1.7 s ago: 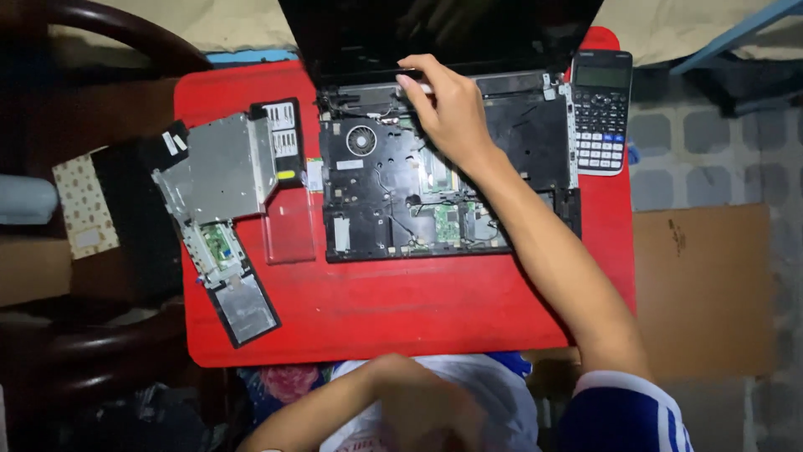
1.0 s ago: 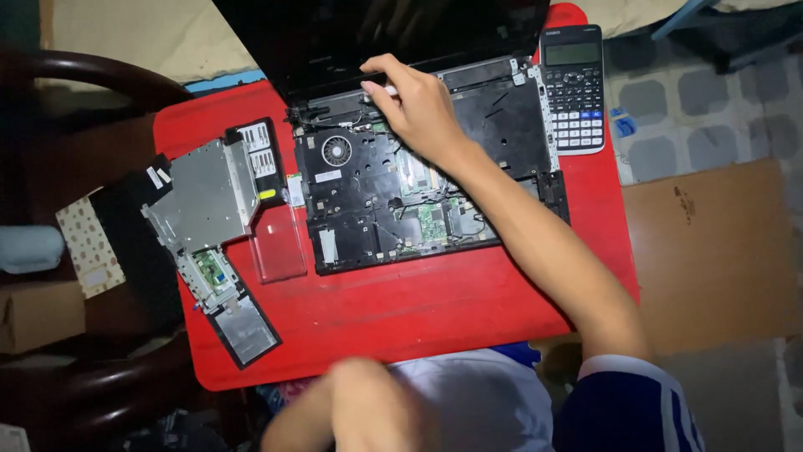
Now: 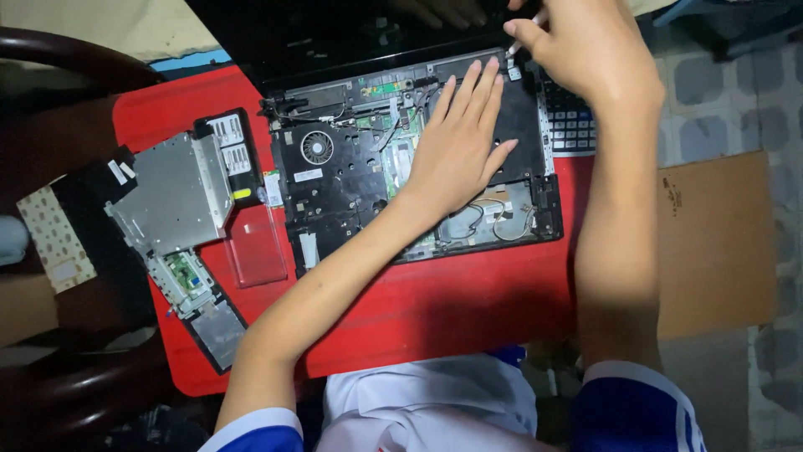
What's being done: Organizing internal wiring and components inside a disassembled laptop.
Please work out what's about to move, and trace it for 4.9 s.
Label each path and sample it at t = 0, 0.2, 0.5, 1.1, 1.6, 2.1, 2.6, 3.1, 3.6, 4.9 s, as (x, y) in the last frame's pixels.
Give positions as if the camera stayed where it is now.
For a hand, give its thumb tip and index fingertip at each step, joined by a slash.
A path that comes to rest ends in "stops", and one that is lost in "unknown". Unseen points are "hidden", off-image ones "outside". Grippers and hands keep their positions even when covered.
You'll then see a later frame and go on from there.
right hand: (517, 27)/(521, 12) (516, 29)/(523, 20) (511, 27)/(532, 25) (507, 24)/(531, 36) (519, 22)/(509, 16) (516, 36)/(507, 12) (530, 44)/(517, 34) (521, 24)/(540, 43) (520, 21)/(510, 11) (513, 22)/(515, 23)

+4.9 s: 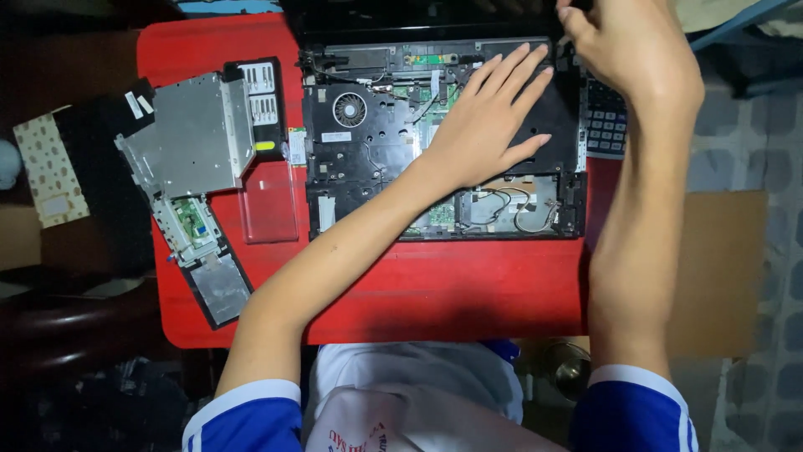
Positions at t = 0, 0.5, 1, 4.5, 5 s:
right hand: (571, 8)/(573, 9) (573, 27)/(582, 37) (578, 15)/(593, 23) unknown

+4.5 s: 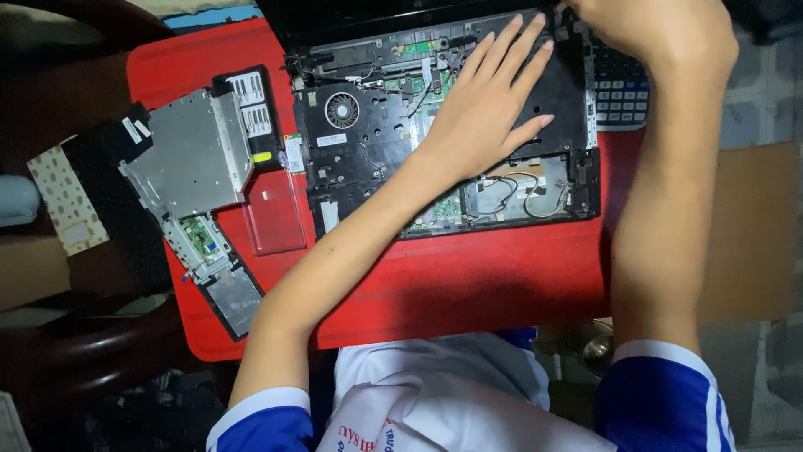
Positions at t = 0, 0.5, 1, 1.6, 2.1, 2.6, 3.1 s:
left hand: (554, 115)/(552, 43) (552, 124)/(550, 50) (560, 137)/(556, 57) (575, 300)/(600, 228) (577, 295)/(591, 259) (562, 325)/(577, 299) (547, 105)/(545, 41)

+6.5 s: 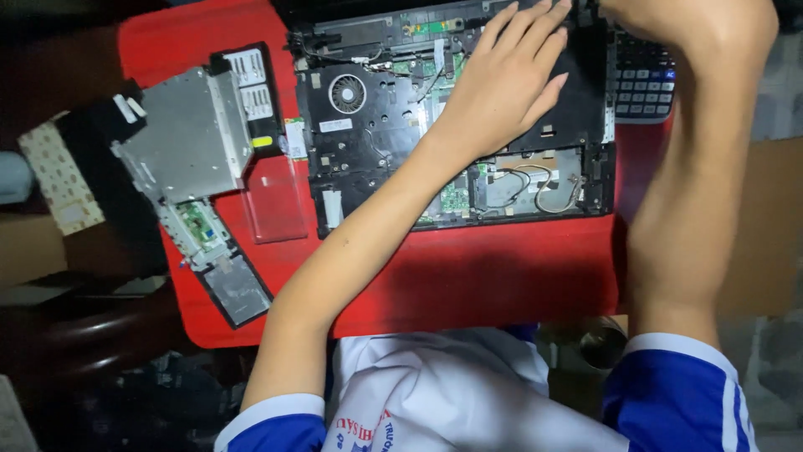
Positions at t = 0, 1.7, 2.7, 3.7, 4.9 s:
left hand: (565, 74)/(563, 31) (537, 64)/(553, 27) (378, 103)/(389, 81) (331, 145)/(349, 123) (300, 135)/(327, 107)

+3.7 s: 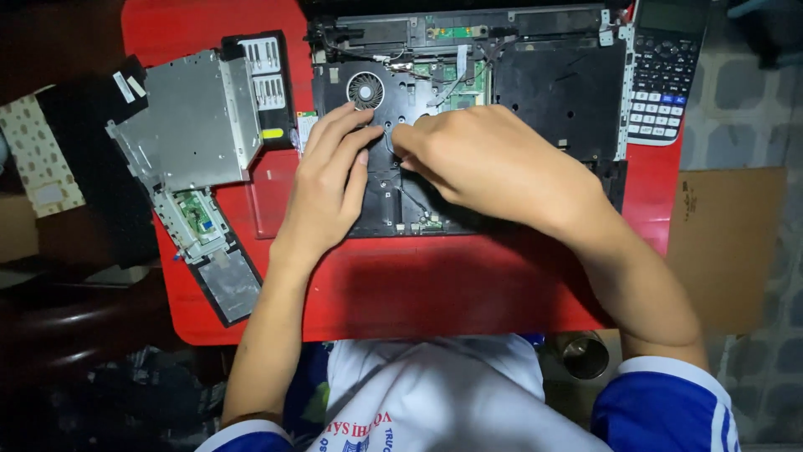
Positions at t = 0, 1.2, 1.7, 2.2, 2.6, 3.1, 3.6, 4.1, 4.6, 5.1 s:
left hand: (360, 151)/(379, 130) (329, 139)/(360, 113) (330, 138)/(351, 106) (321, 119)/(358, 99) (317, 115)/(352, 104) (326, 116)/(355, 108) (332, 114)/(356, 109) stops
right hand: (414, 160)/(431, 158) (405, 161)/(380, 145) (395, 160)/(384, 148) (389, 150)/(395, 142) (384, 153)/(383, 130) (375, 150)/(394, 137) (406, 180)/(373, 156) (398, 168)/(362, 149) (400, 164)/(378, 147) (395, 161)/(382, 151)

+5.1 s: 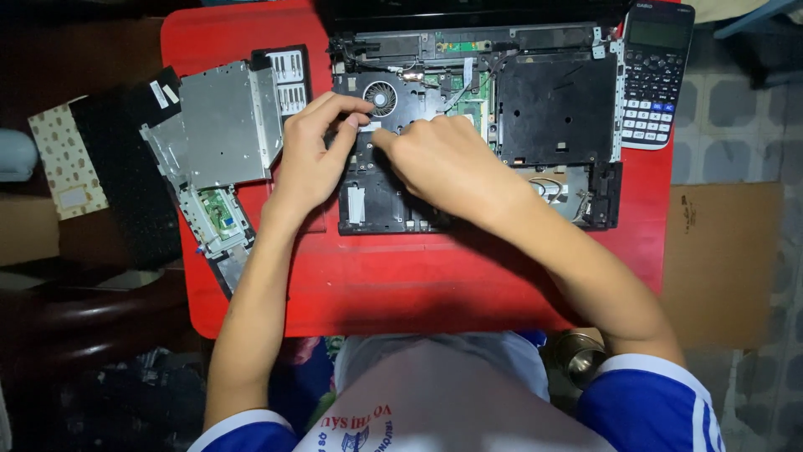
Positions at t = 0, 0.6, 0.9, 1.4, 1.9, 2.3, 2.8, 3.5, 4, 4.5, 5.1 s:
left hand: (354, 115)/(376, 109) (354, 115)/(377, 108) (354, 116)/(374, 113) (353, 119)/(373, 113) (343, 110)/(365, 98) (300, 84)/(332, 66) (301, 85)/(334, 67) stops
right hand: (407, 158)/(395, 149) (402, 160)/(399, 151) (387, 156)/(392, 154) (369, 154)/(372, 143) (354, 152)/(358, 128) (378, 166)/(328, 127) (371, 158)/(344, 138) (369, 152)/(365, 150) (356, 157)/(355, 150) (367, 158)/(361, 148) (371, 160)/(350, 150)

